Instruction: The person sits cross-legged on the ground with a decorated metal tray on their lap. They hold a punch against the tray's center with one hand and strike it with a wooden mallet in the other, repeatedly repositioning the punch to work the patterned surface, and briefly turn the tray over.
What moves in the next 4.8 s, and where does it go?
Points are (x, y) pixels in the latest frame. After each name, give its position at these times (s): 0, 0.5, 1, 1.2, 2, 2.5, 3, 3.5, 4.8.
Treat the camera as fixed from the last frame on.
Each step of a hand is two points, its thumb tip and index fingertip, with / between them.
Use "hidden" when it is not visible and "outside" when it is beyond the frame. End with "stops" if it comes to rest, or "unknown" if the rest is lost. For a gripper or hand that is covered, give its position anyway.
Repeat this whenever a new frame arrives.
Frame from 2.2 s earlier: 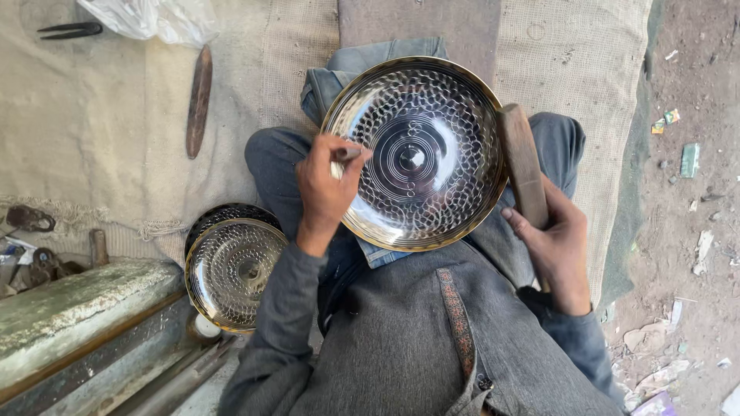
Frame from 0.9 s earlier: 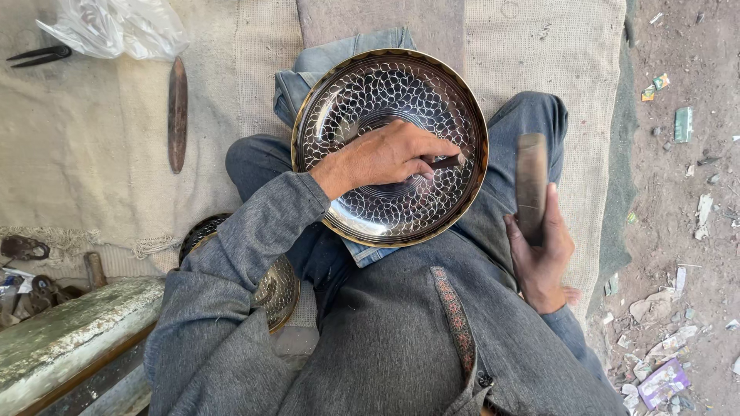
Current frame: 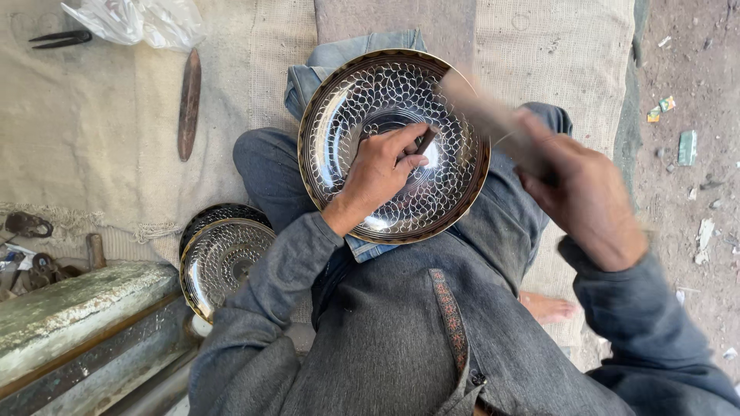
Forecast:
small metal punch: (424, 143) (393, 144) (402, 148) (414, 144) (448, 163) (451, 183) (331, 154) (351, 167) (409, 159)
long wooden mallet stick: (526, 144) (548, 125) (545, 120) (540, 126) (555, 193) (512, 232) (513, 203) (517, 194) (531, 177)
left hand: (429, 161)/(431, 129) (409, 154)/(395, 135) (417, 157)/(400, 134) (424, 159)/(415, 129) (442, 177)/(464, 151) (440, 184)/(467, 178) (346, 158)/(328, 138) (368, 171)/(353, 161) (414, 170)/(419, 139)
right hand: (512, 179)/(507, 125) (476, 134)/(445, 96) (483, 140)/(457, 93) (494, 151)/(478, 85) (511, 223)/(549, 170) (497, 245)/(529, 210) (485, 219)/(519, 180) (485, 213)/(517, 171) (503, 190)/(499, 130)

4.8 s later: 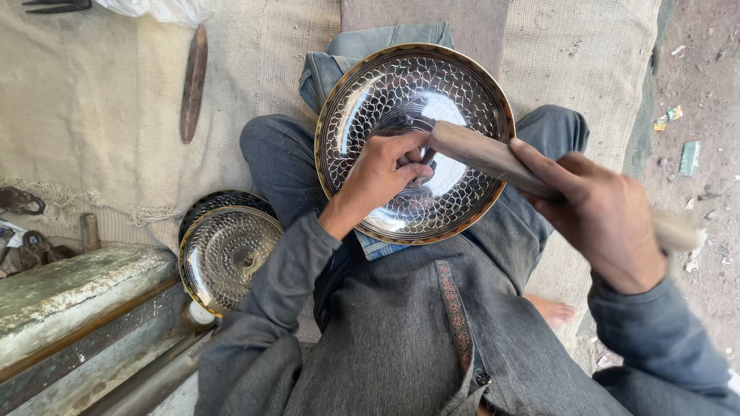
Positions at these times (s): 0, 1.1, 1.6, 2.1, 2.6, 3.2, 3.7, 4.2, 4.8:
small metal punch: (427, 157) (432, 154) (315, 143) (381, 156) (382, 158) (409, 147) (440, 152) (447, 159) (447, 164)
long wooden mallet stick: (555, 185) (543, 163) (546, 139) (541, 122) (534, 110) (565, 138) (544, 175) (534, 215) (517, 203)
left hand: (431, 168)/(438, 138) (430, 173)/(442, 141) (335, 145)/(314, 135) (399, 158)/(386, 153) (404, 159)/(386, 152) (423, 155)/(419, 133) (438, 170)/(452, 138) (438, 175)/(462, 152) (435, 178)/(459, 160)
right hand: (524, 195)/(526, 135) (518, 200)/(531, 142) (497, 161)/(480, 98) (484, 136)/(448, 95) (471, 128)/(404, 105) (511, 157)/(486, 98) (518, 204)/(539, 139) (503, 240)/(544, 191) (504, 224)/(536, 186)

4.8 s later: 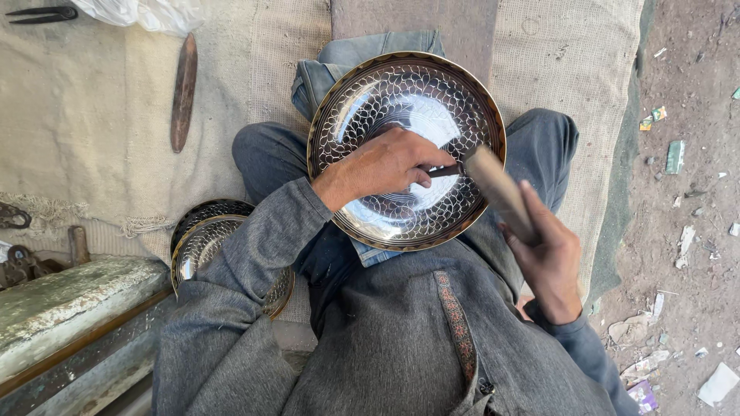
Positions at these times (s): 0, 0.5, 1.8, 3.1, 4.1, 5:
small metal punch: (444, 171) (416, 148) (380, 171) (438, 165) (441, 178) (401, 157)
long wooden mallet stick: (515, 208) (520, 146) (508, 123) (538, 191) (514, 221) (545, 159)
left hand: (432, 185)/(455, 167) (421, 168)/(421, 138) (400, 174)/(382, 168) (434, 185)/(446, 156) (429, 191)/(454, 173) (411, 173)/(404, 152)
right hand: (502, 230)/(533, 191) (507, 182)/(513, 118) (465, 147)/(413, 103) (515, 226)/(534, 162) (496, 239)/(528, 199) (498, 173)/(479, 118)

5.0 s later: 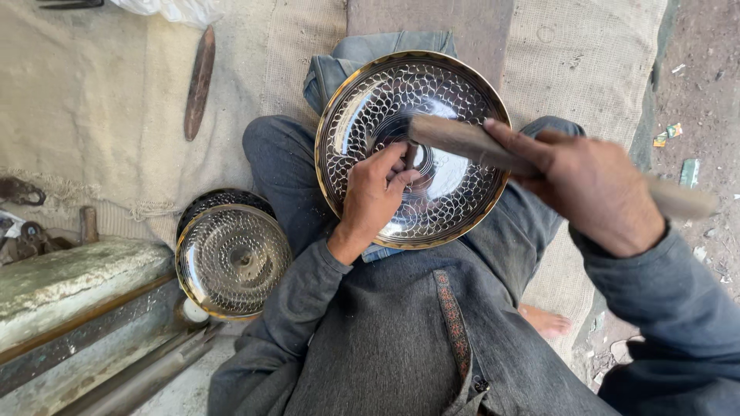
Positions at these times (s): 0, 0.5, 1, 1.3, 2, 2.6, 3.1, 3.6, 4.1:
small metal punch: (410, 156) (381, 169) (357, 159) (361, 190) (460, 153) (471, 170) (443, 142) (407, 149) (431, 145)
long wooden mallet stick: (555, 165) (501, 135) (522, 167) (506, 202) (557, 201) (550, 223) (568, 147) (580, 137) (589, 133)
left hand: (419, 173)/(413, 152) (403, 174)/(385, 172) (378, 162)/(358, 156) (385, 186)/(367, 180) (452, 170)/(477, 140) (461, 182)/(489, 168) (447, 160)/(451, 128) (427, 156)/(410, 153) (441, 161)/(432, 130)
right hand: (506, 177)/(490, 120) (455, 155)/(412, 112) (492, 194)/(476, 128) (481, 230)/(503, 183) (522, 211)/(551, 182) (522, 234)/(575, 203) (543, 177)/(575, 106) (525, 133)/(468, 99) (536, 144)/(511, 87)

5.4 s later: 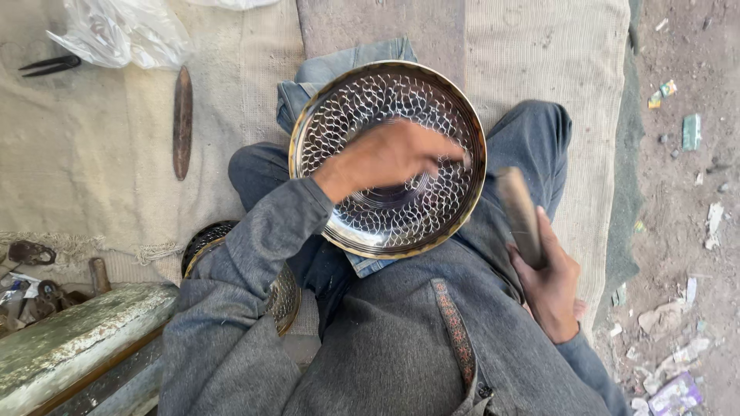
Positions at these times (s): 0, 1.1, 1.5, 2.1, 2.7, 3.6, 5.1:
small metal punch: (451, 159) (299, 214) (368, 167) (376, 170) (423, 176) (362, 169) (377, 162)
long wooden mallet stick: (526, 231) (531, 182) (533, 164) (517, 144) (526, 199) (518, 140) (502, 123)
left hand: (441, 168)/(465, 163) (318, 210)/(309, 211) (388, 174)/(374, 165) (395, 175)/(379, 173) (419, 190)/(436, 163) (382, 173)/(369, 167) (394, 172)/(382, 158)
right hand: (510, 252)/(542, 211) (503, 208)/(536, 159) (506, 194)/(539, 133) (472, 151)/(421, 120) (513, 225)/(522, 169) (466, 166)/(437, 110) (453, 162)/(414, 110)

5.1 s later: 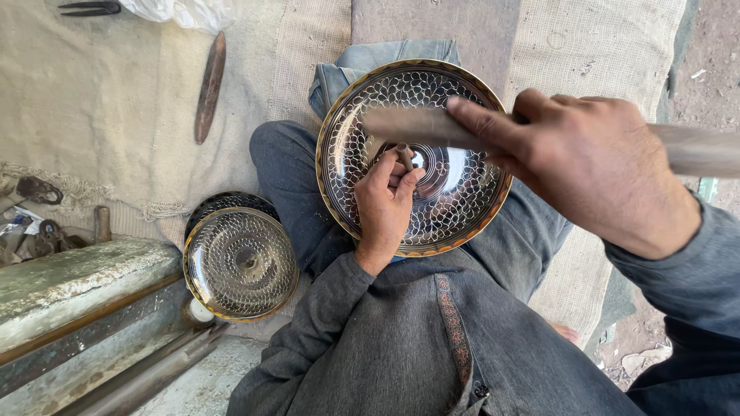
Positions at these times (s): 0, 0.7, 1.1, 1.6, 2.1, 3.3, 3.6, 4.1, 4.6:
small metal punch: (406, 158) (451, 170) (449, 168) (447, 167) (406, 154) (389, 178) (389, 172) (414, 166) (448, 172)
long wooden mallet stick: (549, 139) (563, 188) (540, 219) (556, 186) (569, 150) (551, 133) (544, 133) (573, 167) (548, 213)
left hand: (421, 172)/(412, 155) (444, 187)/(460, 165) (439, 183)/(459, 162) (439, 181)/(457, 160) (419, 168)/(411, 158) (411, 177)/(393, 178) (412, 177)/(395, 179) (428, 176)/(420, 167) (443, 190)/(457, 167)
right hand: (490, 169)/(461, 111) (528, 217)/(580, 153) (508, 247)/(549, 199) (522, 207)/(550, 172) (518, 165)/(488, 120) (497, 154)/(432, 128) (479, 147)/(422, 119) (523, 200)/(485, 135) (522, 243)/(540, 178)

